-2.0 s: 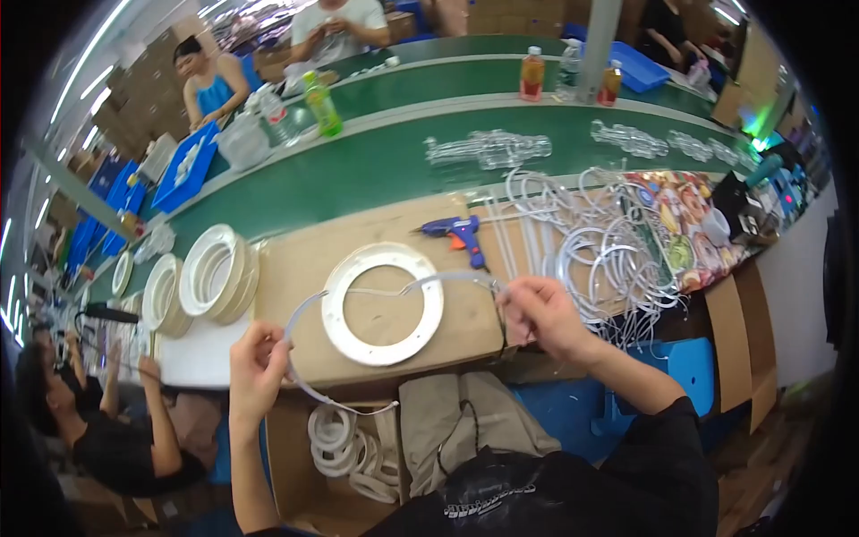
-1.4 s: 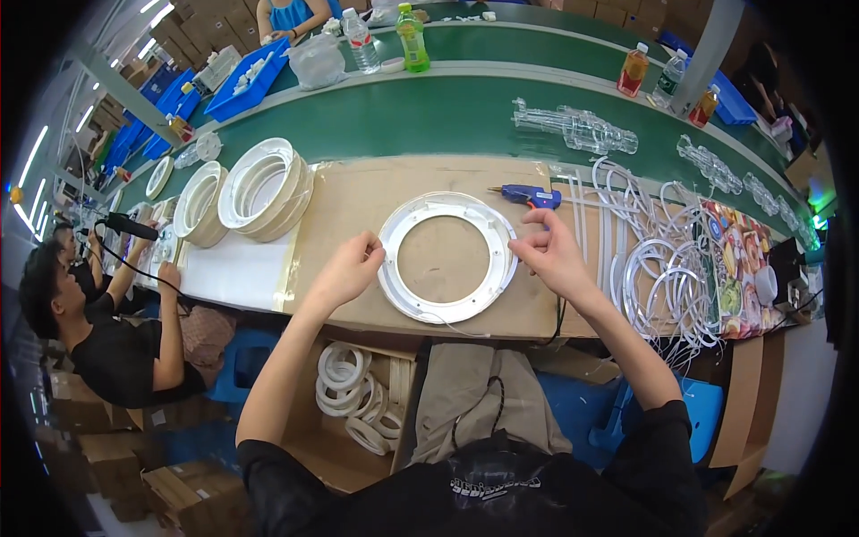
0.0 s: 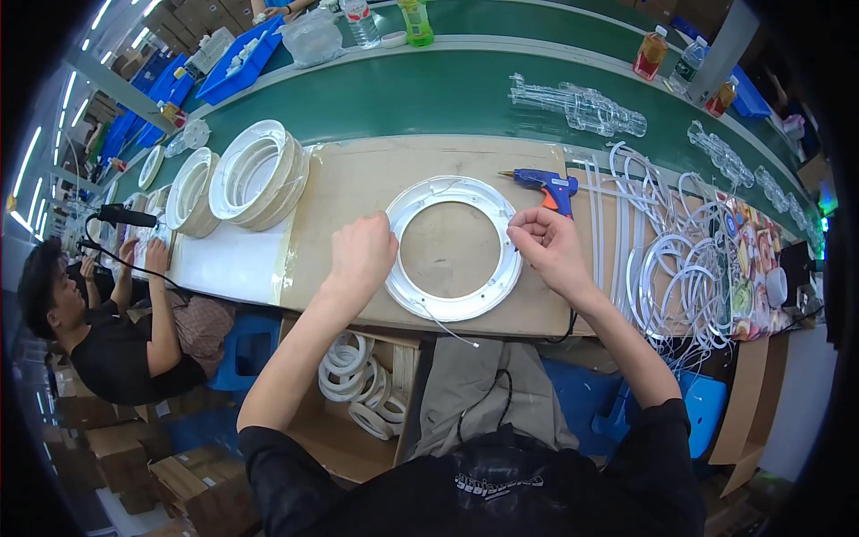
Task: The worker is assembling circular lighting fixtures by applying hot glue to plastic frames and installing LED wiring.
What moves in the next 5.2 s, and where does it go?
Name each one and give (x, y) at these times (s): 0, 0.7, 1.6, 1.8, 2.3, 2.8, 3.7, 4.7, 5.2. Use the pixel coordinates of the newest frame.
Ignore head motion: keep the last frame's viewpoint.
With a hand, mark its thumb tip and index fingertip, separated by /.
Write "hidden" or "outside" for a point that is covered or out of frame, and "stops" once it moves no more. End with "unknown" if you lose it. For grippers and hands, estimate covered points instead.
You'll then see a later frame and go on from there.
left hand: (388, 236)/(378, 237) (388, 235)/(379, 238) (389, 244)/(384, 244) (389, 243)/(382, 241) (389, 242)/(382, 238) (389, 242)/(382, 236) (390, 240)/(399, 214) (404, 291)/(422, 223) (418, 303)/(426, 235)

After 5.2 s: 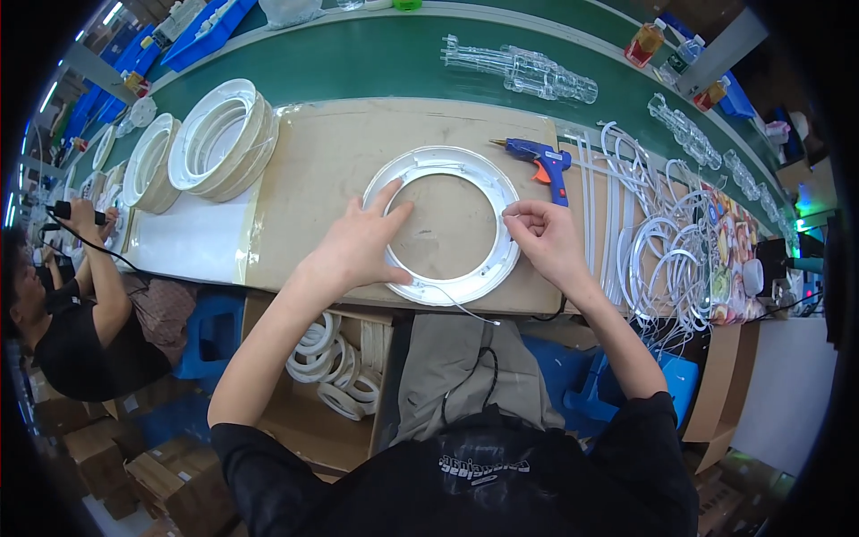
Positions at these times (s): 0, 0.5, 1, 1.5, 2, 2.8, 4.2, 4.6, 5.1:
blue hot glue gun: (542, 157) (542, 157) (542, 157) (542, 157) (542, 157) (548, 156) (465, 178) stops
left hand: (399, 279)/(409, 205) (399, 277)/(406, 206) (404, 279)/(409, 206) (403, 280)/(410, 203) (405, 280)/(411, 195) (367, 160)/(372, 145) (414, 111)/(411, 114) stops
right hand: (509, 222)/(506, 217) (507, 227)/(507, 219) (508, 233)/(508, 211) (499, 267)/(493, 216) (502, 259)/(487, 211) (562, 182)/(578, 185) (478, 202)/(479, 201) stops

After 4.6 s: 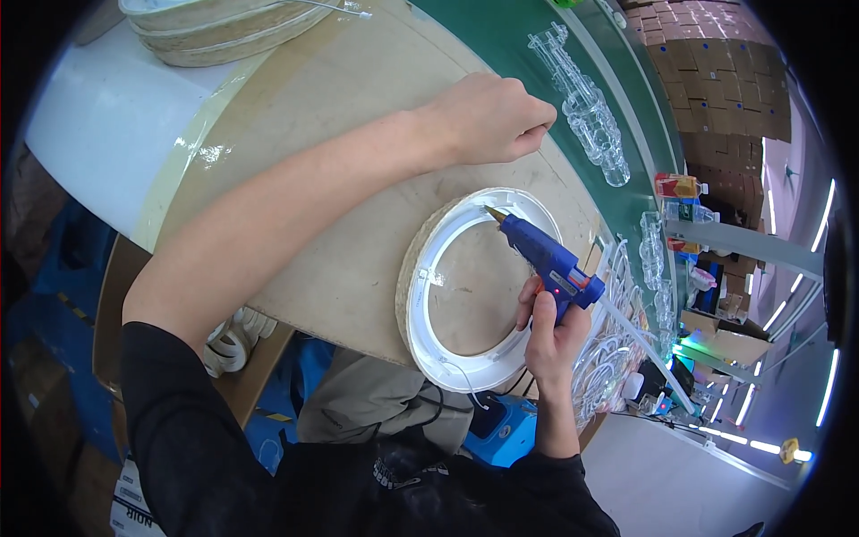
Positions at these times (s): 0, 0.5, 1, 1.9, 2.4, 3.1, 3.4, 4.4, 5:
blue hot glue gun: (549, 260) (550, 261) (550, 265) (509, 311) (512, 310) (510, 314) (525, 354) (515, 365) (518, 362)
left hand: (532, 131)/(527, 128) (531, 131)/(525, 129) (531, 130)/(523, 129) (527, 125)/(517, 126) (525, 124)/(515, 125) (524, 124)/(515, 125) (520, 117)/(510, 117) (522, 111)/(511, 106) (519, 109)/(508, 104)
right hand: (543, 291)/(534, 282) (543, 292)/(536, 282) (544, 294)/(536, 289) (511, 347)/(505, 322) (514, 345)/(510, 323) (511, 348)/(504, 326) (537, 375)/(515, 367) (532, 386)/(515, 368) (533, 387)/(520, 363)

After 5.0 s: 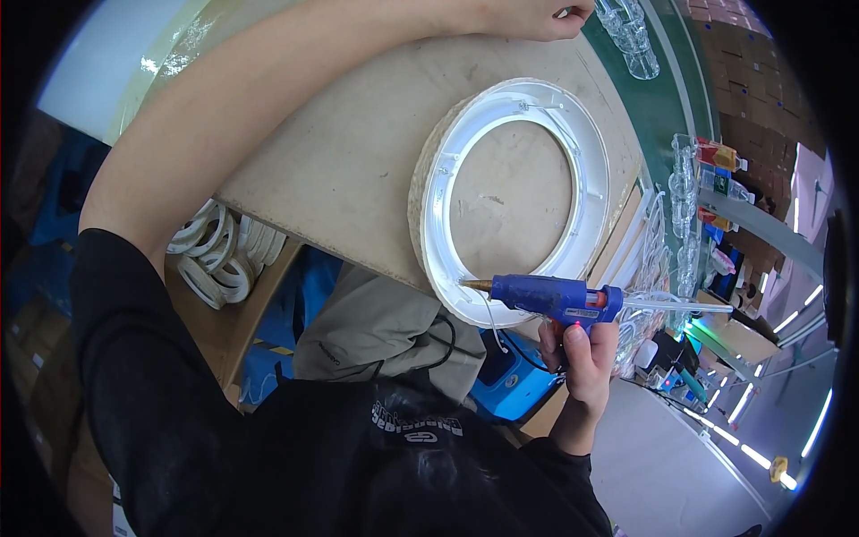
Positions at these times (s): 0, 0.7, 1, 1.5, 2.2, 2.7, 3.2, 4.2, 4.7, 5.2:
blue hot glue gun: (553, 298) (556, 293) (555, 292) (605, 320) (583, 344) (576, 343) stops
left hand: (571, 17)/(557, 12) (570, 16)/(557, 11) (568, 15)/(554, 11) (619, 67)/(604, 60) (422, 307)/(436, 262) (408, 304)/(437, 267) (408, 300)/(437, 265) (443, 232)/(486, 158) (423, 227)/(475, 160) (427, 243)/(477, 171)
right hand: (567, 331)/(552, 301) (574, 325)/(552, 301) (572, 320)/(551, 304) (613, 352)/(586, 315) (591, 369)/(559, 344) (583, 367)/(560, 334) stops

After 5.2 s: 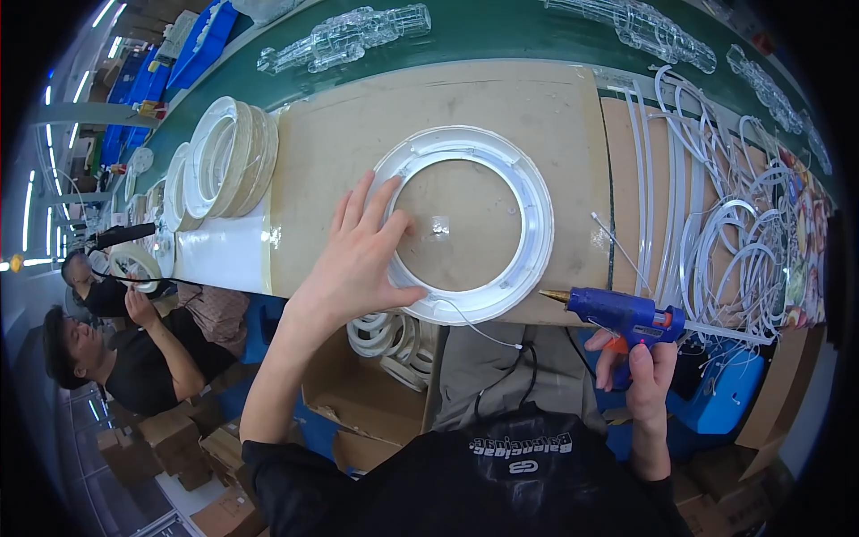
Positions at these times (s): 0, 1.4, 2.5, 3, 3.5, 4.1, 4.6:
blue hot glue gun: (624, 315) (623, 309) (631, 301) (610, 311) (618, 316) (606, 313) (598, 311)
left hand: (413, 287)/(404, 231) (412, 287)/(397, 229) (360, 185)/(352, 174) (340, 116)/(337, 138) (331, 113)/(330, 142) (320, 115)/(318, 143) (312, 121)/(306, 147)
right hand: (637, 345)/(608, 318) (635, 333)/(607, 313) (639, 330)/(613, 315) (611, 341)/(604, 310) (614, 349)/(619, 311) (603, 343)/(607, 310) (598, 345)/(602, 313)

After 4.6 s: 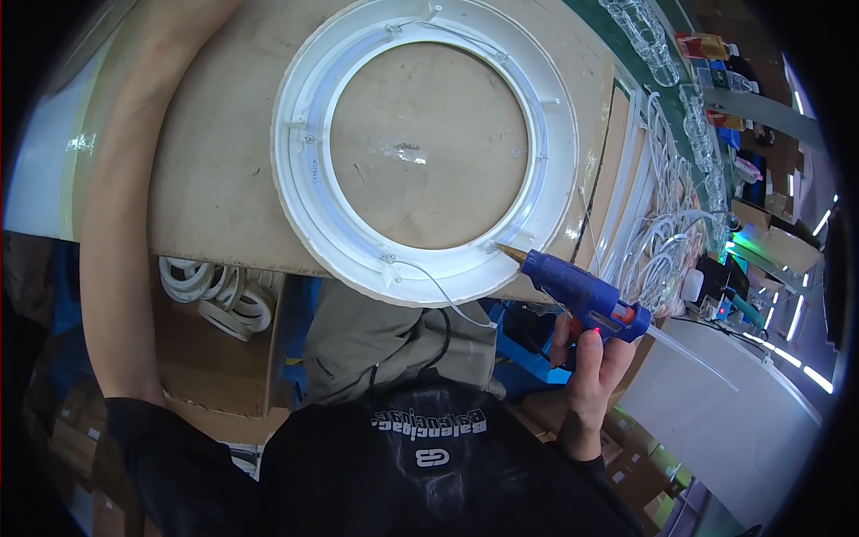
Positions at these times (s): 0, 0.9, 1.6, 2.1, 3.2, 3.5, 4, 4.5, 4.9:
blue hot glue gun: (584, 295) (590, 299) (642, 228) (629, 214) (633, 214) (651, 210) (617, 111) (613, 106) (616, 103)
right hand: (590, 332)/(581, 295) (597, 335)/(594, 304) (651, 262)/(630, 249) (636, 245)/(615, 239) (637, 247)/(622, 236) (657, 243)/(634, 225) (637, 138)/(608, 146) (634, 131)/(607, 141) (637, 131)/(610, 140)

